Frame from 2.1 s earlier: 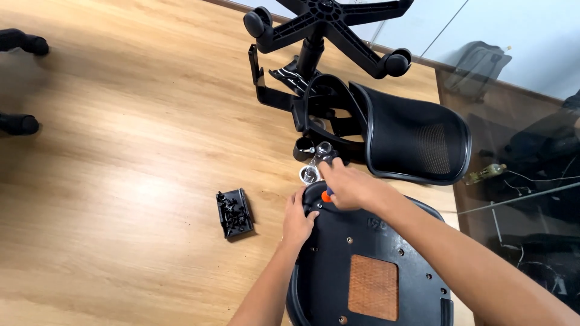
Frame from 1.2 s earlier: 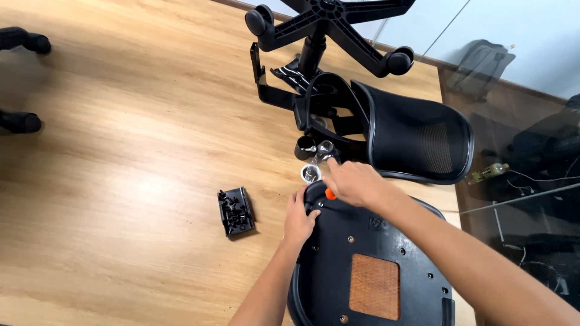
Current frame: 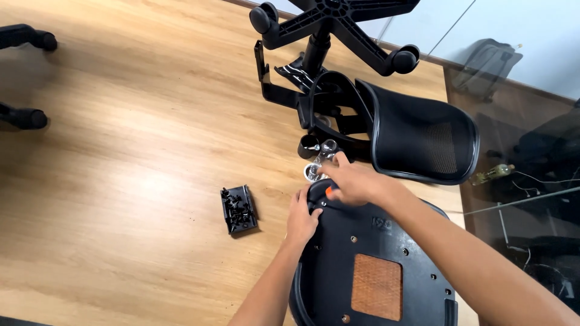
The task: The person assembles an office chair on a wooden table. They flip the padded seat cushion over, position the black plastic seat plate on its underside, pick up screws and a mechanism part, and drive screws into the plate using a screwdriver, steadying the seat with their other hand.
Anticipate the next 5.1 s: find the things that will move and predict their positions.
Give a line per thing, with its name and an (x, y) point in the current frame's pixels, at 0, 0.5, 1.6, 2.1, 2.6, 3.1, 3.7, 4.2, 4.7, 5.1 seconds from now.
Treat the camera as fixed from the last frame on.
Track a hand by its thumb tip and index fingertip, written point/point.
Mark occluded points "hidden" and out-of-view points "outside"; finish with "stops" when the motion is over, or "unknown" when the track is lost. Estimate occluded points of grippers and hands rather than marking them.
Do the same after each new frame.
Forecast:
orange and blue screwdriver: (331, 192) (334, 191) (330, 192) (333, 193) (330, 190) (343, 183) (354, 203) (367, 217) (367, 218) (356, 214)
black plastic seat plate: (376, 263) (376, 263) (376, 263) (376, 263) (377, 266) (380, 265) (399, 276) (411, 283) (411, 283) (403, 281)
small silver screw: (324, 204) (324, 204) (324, 204) (324, 204) (324, 206) (327, 204) (345, 219) (356, 228) (355, 228) (346, 224)
left hand: (321, 210)/(307, 184) (321, 211)/(307, 184) (319, 211)/(308, 186) (320, 211)/(308, 185) (323, 208)/(308, 184) (322, 202)/(310, 180) (343, 224)/(332, 193) (352, 239)/(341, 206) (353, 240)/(341, 206) (343, 231)/(332, 199)
right hand: (326, 192)/(319, 168) (332, 193)/(337, 171) (330, 176)/(342, 163) (341, 180)/(343, 165) (322, 175)/(333, 163) (343, 168)/(359, 161) (340, 193)/(347, 179) (363, 215)/(373, 203) (362, 214)/(374, 201) (369, 218)/(357, 205)

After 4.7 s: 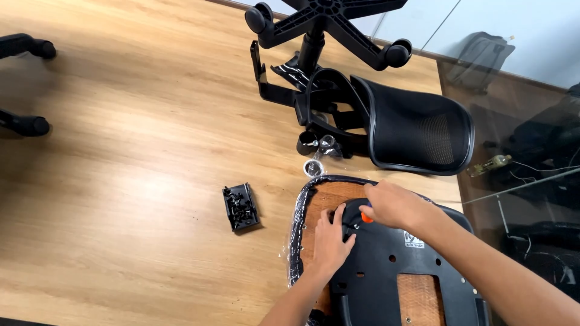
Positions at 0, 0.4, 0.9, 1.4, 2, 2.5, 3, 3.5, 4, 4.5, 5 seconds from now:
orange and blue screwdriver: (367, 216) (356, 211) (358, 208) (360, 209) (362, 210) (360, 210) (359, 213) (354, 213) (356, 212) (363, 213) (361, 209)
small silver screw: (356, 226) (347, 222) stops
left hand: (354, 238)/(341, 204) (344, 229)/(333, 198) (344, 229)/(332, 197) (344, 228)/(331, 197) (344, 227)/(330, 196) (344, 224)/(330, 197) (343, 228)/(328, 202) (343, 226)/(339, 218) stops
right hand: (362, 211)/(374, 198) (370, 215)/(356, 203) (372, 207)/(361, 194) (374, 211)/(365, 202) (375, 216)/(364, 211) (372, 215)/(362, 208) (378, 226)/(370, 217) (352, 209)/(363, 198) (357, 208)/(370, 198) (363, 206)/(381, 206) (352, 200)/(365, 189)

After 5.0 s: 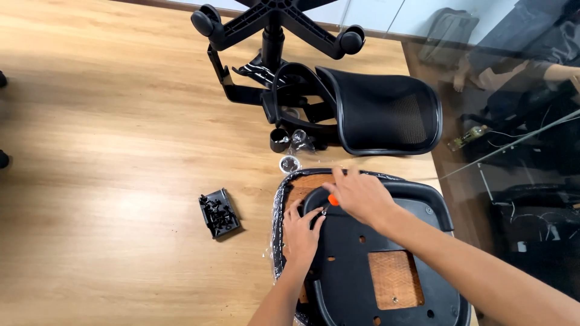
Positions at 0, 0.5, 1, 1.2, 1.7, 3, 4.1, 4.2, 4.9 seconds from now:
orange and blue screwdriver: (334, 199) (330, 198) (329, 205) (313, 217) (326, 193) (330, 205) stops
left hand: (323, 218)/(319, 209) (324, 218)/(319, 211) (323, 218)/(318, 210) (323, 218)/(303, 203) (326, 218)/(320, 210) stops
right hand: (324, 192)/(337, 179) (316, 212)/(318, 184) (346, 217)/(326, 210) (330, 221)/(326, 208) (315, 205)/(327, 187) (330, 204)/(334, 191) (330, 198)/(344, 192) (336, 201)/(331, 188) (341, 207)/(327, 203)

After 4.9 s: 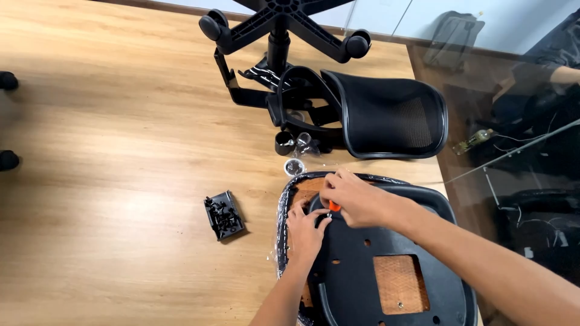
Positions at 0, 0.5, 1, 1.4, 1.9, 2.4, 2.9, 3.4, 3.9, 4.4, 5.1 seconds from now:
orange and blue screwdriver: (334, 205) (342, 202) (340, 201) (342, 202) (342, 199) (345, 197) (343, 197) (340, 178) (330, 174) (321, 187) (285, 203)
small silver screw: (329, 215) (330, 216) (330, 216) (329, 216) (330, 217) (330, 214) (331, 214) (311, 199) (293, 199) (260, 226) (243, 235)
left hand: (330, 220)/(326, 211) (330, 221)/(327, 212) (330, 222)/(327, 213) (330, 222)/(327, 212) (330, 221)/(328, 212) (331, 220)/(327, 210) (334, 217)/(326, 213) (310, 200)/(308, 195) (294, 205)/(291, 202) (264, 223)/(261, 223) (247, 240)/(244, 238)
right hand: (346, 210)/(332, 206) (348, 201)/(340, 195) (339, 192)/(343, 184) (332, 191)/(345, 178) (335, 196)/(337, 179) (337, 192)/(341, 175) (352, 198)/(343, 187) (349, 168)/(349, 160) (345, 160)/(346, 156) (329, 177)/(336, 172) (290, 195)/(299, 189)

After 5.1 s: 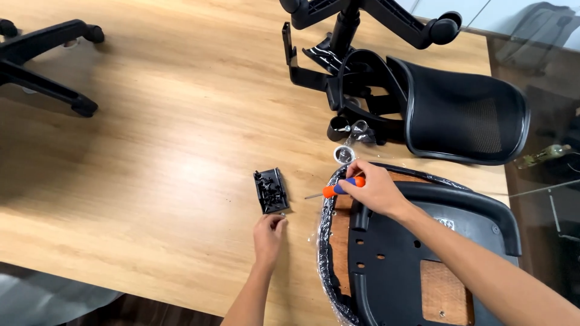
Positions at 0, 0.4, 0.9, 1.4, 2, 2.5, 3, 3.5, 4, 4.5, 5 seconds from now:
orange and blue screwdriver: (333, 190) (325, 193) (324, 193) (345, 188) (388, 172) (411, 197) (406, 195) (405, 196) (411, 217) (417, 227) (424, 224)
left hand: (284, 220)/(282, 218) (260, 207)/(258, 203) (267, 209)/(263, 209) (269, 211)/(263, 208) (332, 195)/(328, 189) (335, 205)/(349, 185) (333, 206)/(350, 183) (333, 211)/(351, 185) (336, 198)/(334, 193) (319, 208)/(324, 192) (318, 210)/(324, 211)
right hand: (340, 183)/(349, 178) (333, 187)/(341, 182) (333, 185)/(339, 182) (356, 180)/(361, 178) (405, 163)/(406, 160) (430, 176)/(430, 179) (425, 175)/(424, 178) (422, 175)/(422, 177) (418, 186)/(421, 190) (414, 200)/(411, 182) (401, 203)/(400, 182)

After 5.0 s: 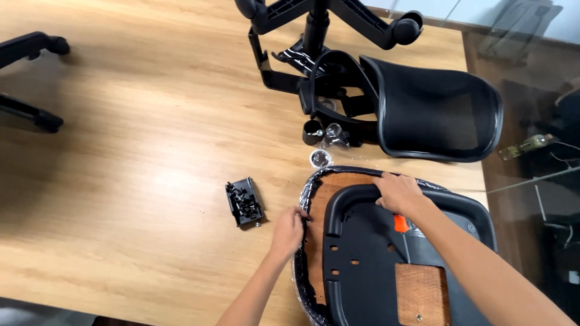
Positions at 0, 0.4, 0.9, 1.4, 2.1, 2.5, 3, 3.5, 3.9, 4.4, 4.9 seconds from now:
orange and blue screwdriver: (401, 223) (400, 216) (383, 203) (378, 203) (383, 209) (440, 231) (467, 267) (465, 266) (473, 257) (407, 202) (390, 175)
black plastic seat plate: (414, 267) (406, 259) (387, 248) (388, 244) (393, 251) (402, 264) (403, 268) stops
padded seat cushion with wooden underside: (403, 270) (401, 269) (387, 270) (388, 267) (394, 276) (402, 282) (403, 282) (404, 280) (407, 280) (406, 286) (406, 286)
left hand: (296, 214)/(302, 215) (333, 218)/(308, 210) (318, 207)/(300, 208) (319, 208)/(302, 209) (323, 211)/(309, 214) (327, 215)/(314, 216) (330, 209)/(313, 204) (330, 206)/(316, 200) (331, 203)/(314, 198) (328, 195)/(340, 185) (325, 181)/(327, 176)
right hand: (378, 203)/(377, 181) (375, 196)/(377, 181) (359, 181)/(361, 177) (364, 183)/(364, 176) (368, 189)/(368, 175) (433, 206)/(449, 173) (472, 245)/(488, 261) (472, 242)/(486, 254) (482, 223)/(500, 217) (417, 171)/(422, 177) (412, 159)/(404, 164)

